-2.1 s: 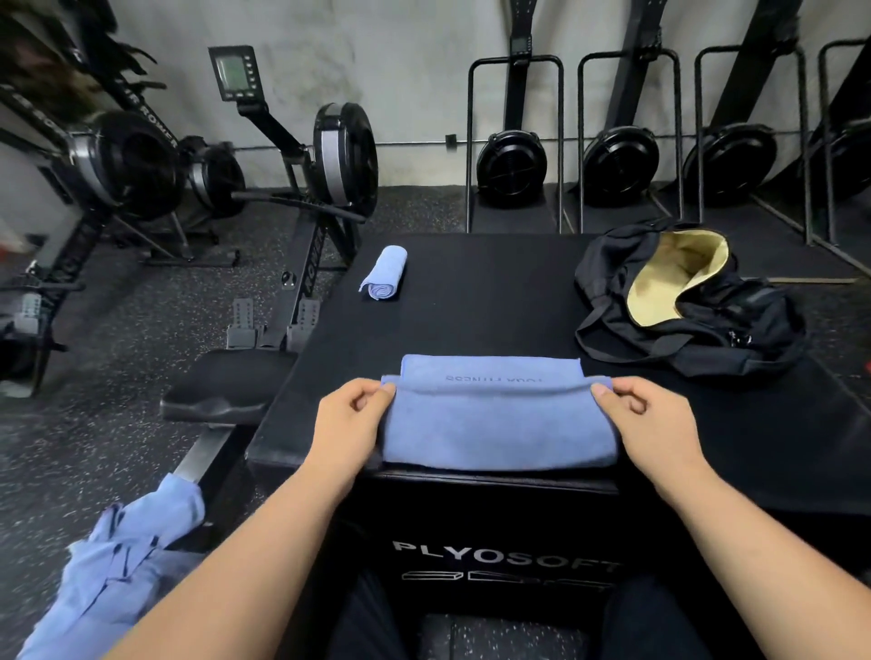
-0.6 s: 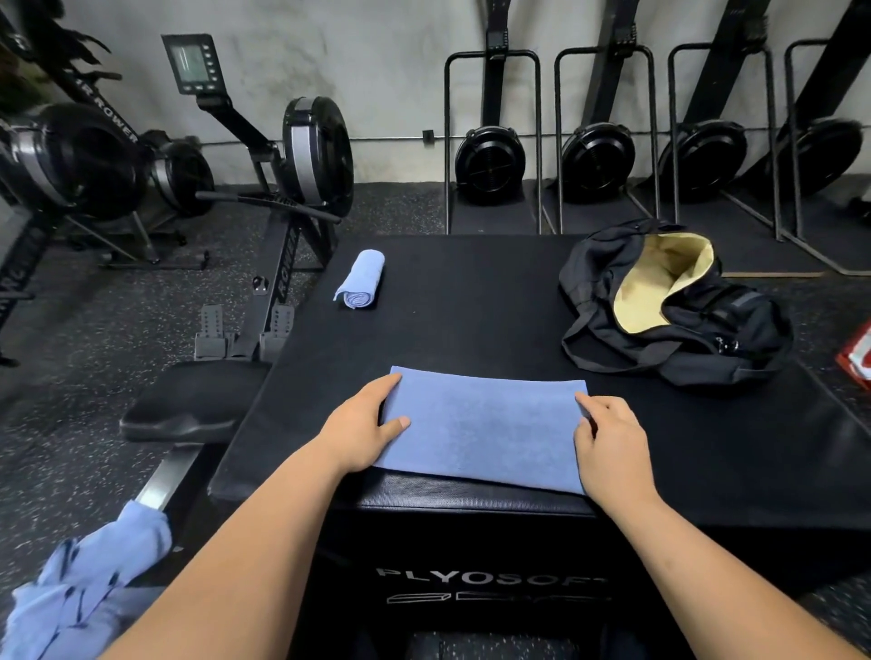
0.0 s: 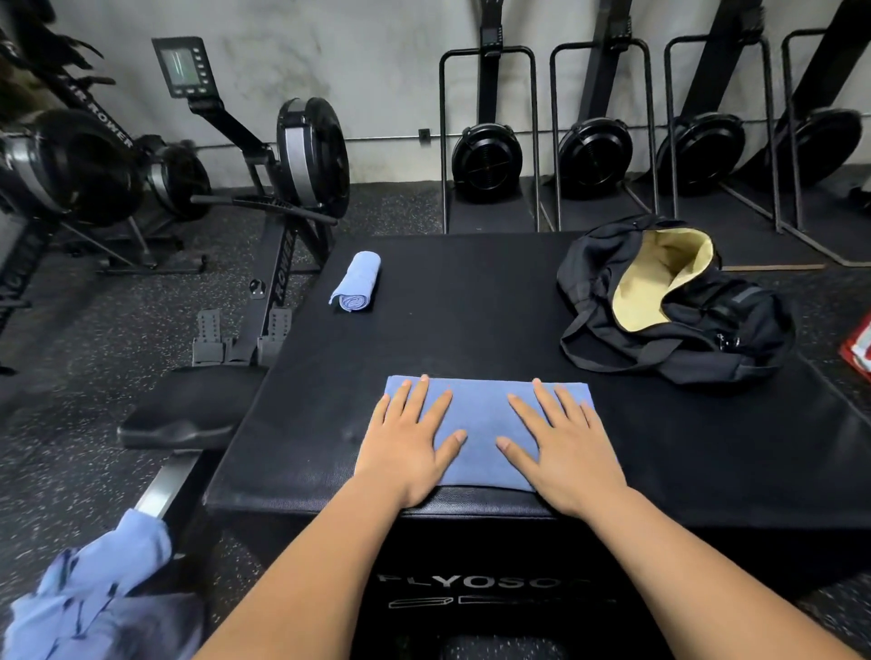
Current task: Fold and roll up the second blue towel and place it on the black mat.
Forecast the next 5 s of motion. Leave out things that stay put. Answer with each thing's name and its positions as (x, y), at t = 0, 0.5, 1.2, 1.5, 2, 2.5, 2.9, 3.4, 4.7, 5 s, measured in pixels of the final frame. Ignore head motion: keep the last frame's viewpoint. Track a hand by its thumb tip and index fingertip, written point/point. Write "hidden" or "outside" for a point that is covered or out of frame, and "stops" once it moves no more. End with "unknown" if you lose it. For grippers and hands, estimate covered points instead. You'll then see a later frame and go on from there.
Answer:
blue towel: (487, 430) (505, 435) (482, 414) (483, 394) (488, 398) (488, 397) (491, 392) (489, 386) (487, 384) (488, 395)
left hand: (461, 432)/(446, 387) (458, 439)/(444, 405) (448, 430)/(432, 391) (460, 450)/(454, 408) (453, 449)/(451, 426) (465, 464)/(445, 445) (445, 470)/(448, 447) (439, 432)/(434, 438) (434, 440)/(435, 427) (431, 431)/(430, 441)
right hand: (504, 439)/(517, 394) (509, 443)/(536, 405) (499, 431)/(493, 395) (474, 412)/(491, 381) (524, 478)/(520, 449) (526, 463)/(533, 452) (535, 443)/(542, 440) (536, 451)/(544, 438) (545, 442)/(546, 427) (545, 427)/(553, 435)

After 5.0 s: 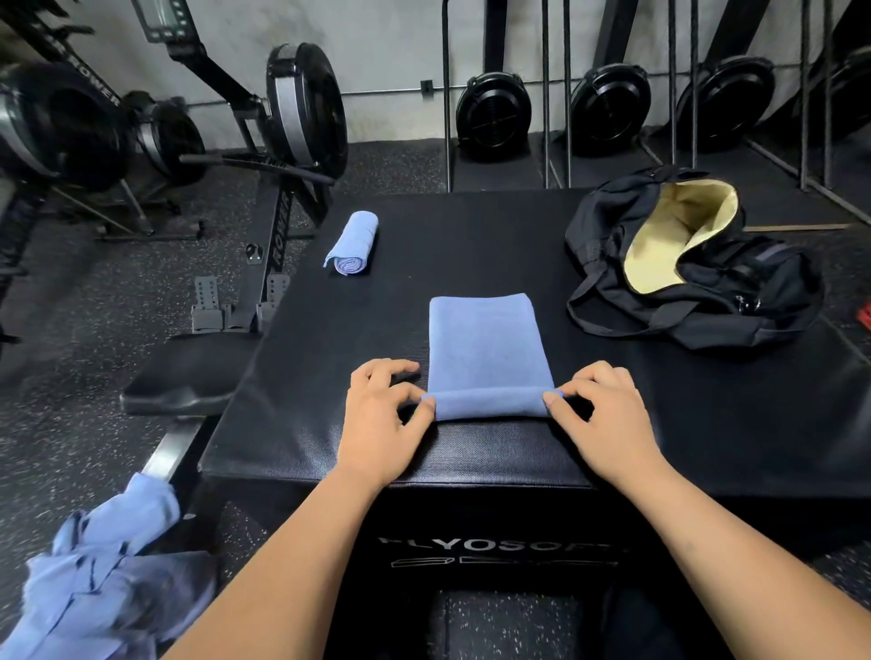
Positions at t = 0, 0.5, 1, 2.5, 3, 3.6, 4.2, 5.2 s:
blue towel: (489, 361) (488, 359) (488, 352) (491, 383) (491, 376) (492, 400) (495, 386) (425, 361)
left hand: (428, 398)/(428, 407) (428, 396)/(431, 395) (433, 399)/(430, 385) (433, 393)/(423, 404) (442, 403)/(432, 371) (428, 391)/(422, 411) (432, 390)/(426, 359) (398, 382)/(409, 352)
right hand: (549, 393)/(556, 402) (552, 399)/(553, 390) (547, 404)/(548, 381) (547, 394)/(562, 404) (547, 396)/(549, 369) (549, 396)/(566, 413) (550, 395)/(546, 386) (423, 396)/(438, 349)

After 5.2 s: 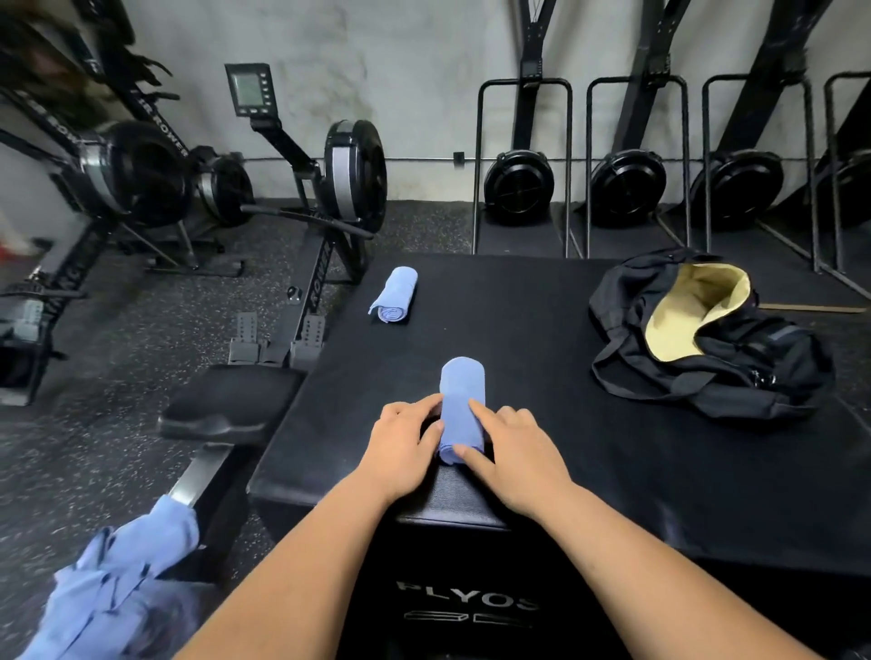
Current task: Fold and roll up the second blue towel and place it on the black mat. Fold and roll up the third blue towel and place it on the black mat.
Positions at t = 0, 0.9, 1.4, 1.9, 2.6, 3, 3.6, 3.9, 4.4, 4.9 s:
blue towel: (463, 407) (440, 326) (428, 293) stops
blue towel: (102, 578) (102, 578) (102, 578) (102, 578) (102, 578) (102, 578) (102, 578) (102, 578) (101, 640) outside
left hand: (436, 424)/(447, 398) (404, 367)/(383, 344) (406, 369)/(387, 346) (395, 364)/(381, 347) (239, 455)/(203, 415) (87, 616)/(53, 587) outside outside outside/(40, 656) outside
right hand: (460, 439)/(474, 397) (439, 347)/(441, 327) (426, 311)/(428, 291) (418, 323)/(425, 298) (262, 427)/(273, 382) (87, 584)/(101, 530) outside/(89, 628) (92, 657)/(88, 623) (92, 655)/(85, 630) (27, 656)/outside

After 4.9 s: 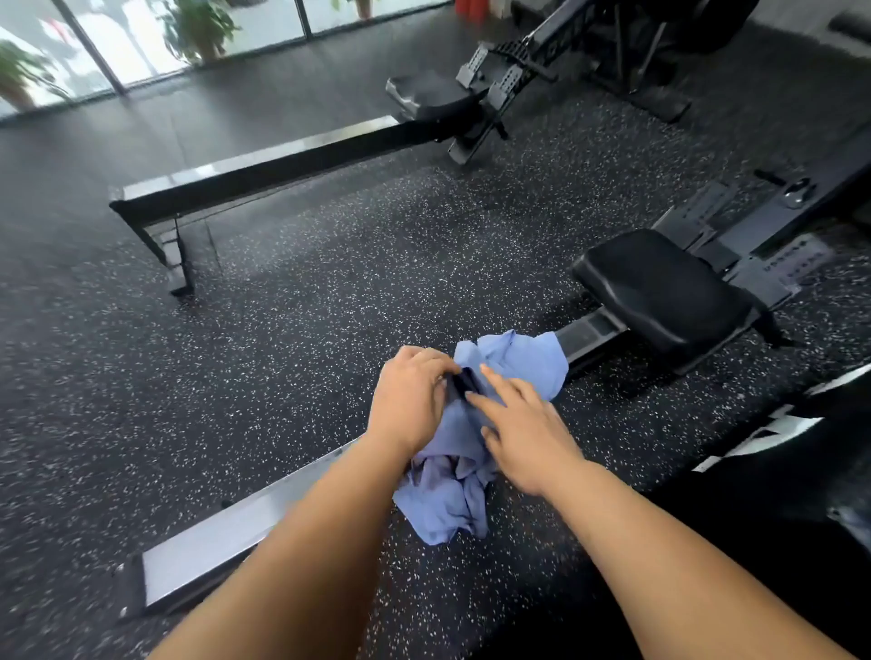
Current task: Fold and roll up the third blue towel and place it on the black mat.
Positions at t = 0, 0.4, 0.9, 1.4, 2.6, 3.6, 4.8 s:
blue towel: (452, 422) (459, 420) (519, 397) (744, 448) outside outside outside
left hand: (437, 383)/(456, 374) (449, 361)/(457, 333) (584, 442)/(542, 380) outside unknown
right hand: (485, 424)/(470, 389) (506, 392)/(466, 350) (717, 345)/(638, 270) unknown

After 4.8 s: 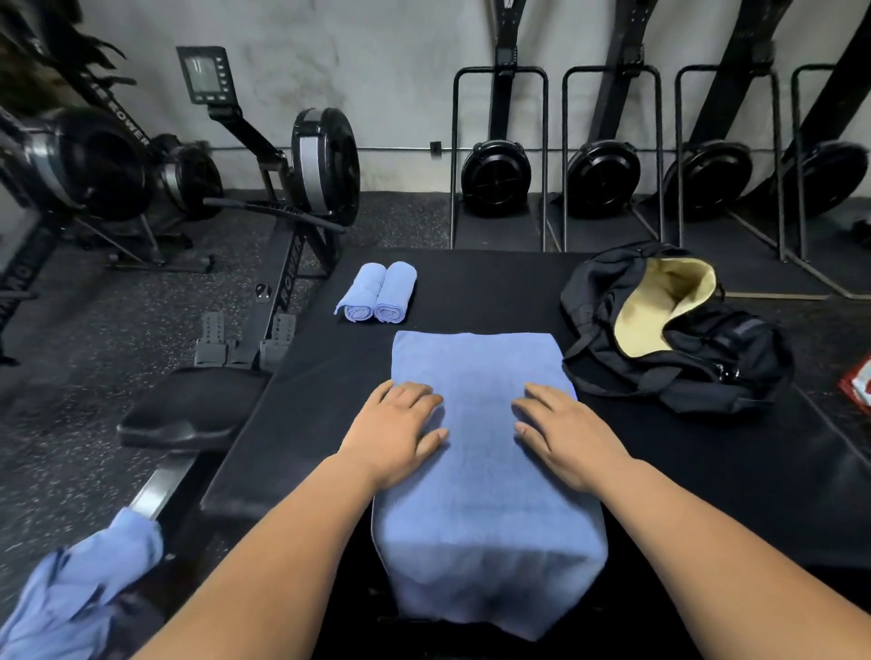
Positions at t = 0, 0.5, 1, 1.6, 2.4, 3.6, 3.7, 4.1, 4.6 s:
blue towel: (486, 469) (487, 492) (492, 480) (491, 478) (490, 465) (488, 410) (486, 407) (487, 413) (489, 467)
left hand: (444, 431)/(438, 403) (404, 549)/(393, 513) (396, 458)/(399, 427) (405, 479)/(396, 476) (405, 496)/(397, 488) (399, 393)/(395, 402) (414, 420)/(410, 404) (412, 448)/(409, 418) (394, 503)/(385, 480)
right hand: (519, 424)/(520, 406) (562, 566)/(581, 526) (569, 467)/(568, 437) (572, 490)/(587, 481) (575, 525)/(580, 503) (582, 403)/(584, 395) (571, 414)/(569, 402) (575, 446)/(568, 434) (586, 514)/(580, 490)

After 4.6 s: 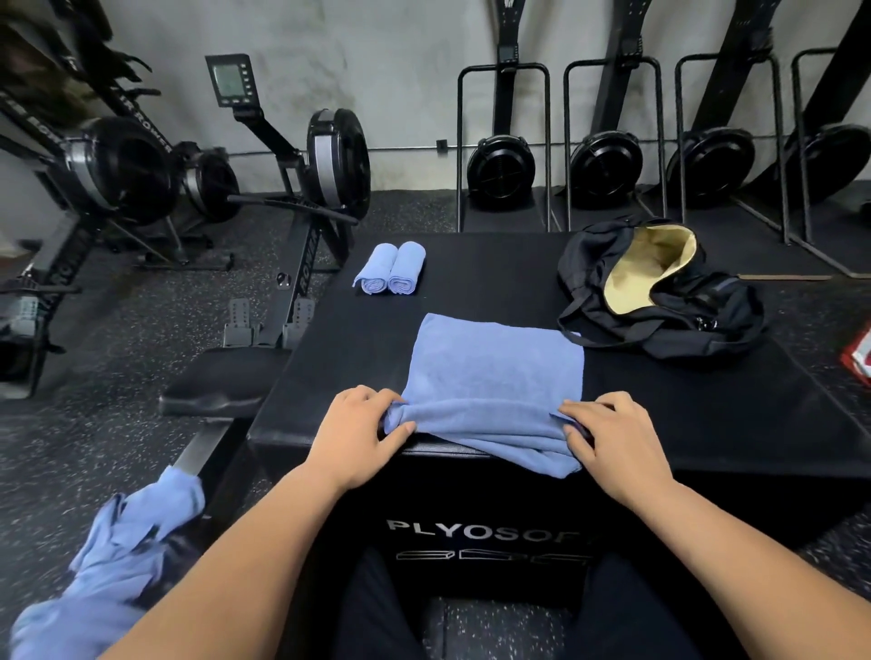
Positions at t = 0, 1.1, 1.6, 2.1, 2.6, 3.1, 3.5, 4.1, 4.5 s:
blue towel: (490, 395) (497, 406) (490, 405) (488, 413) (489, 410) (487, 410) (489, 400) (484, 317) (490, 235)
left hand: (410, 423)/(402, 408) (421, 382)/(415, 384) (390, 345)/(398, 351) (401, 355)/(400, 351) (400, 362)/(403, 351) (405, 347)/(403, 350) (396, 329)/(396, 332) (356, 242)/(356, 241) (330, 161)/(328, 160)
right hand: (573, 433)/(567, 412) (583, 396)/(581, 392) (577, 349)/(573, 351) (558, 348)/(561, 340) (558, 340)/(556, 337) (553, 342)/(558, 332) (563, 330)/(572, 329) (602, 226)/(610, 225) (624, 131)/(639, 134)

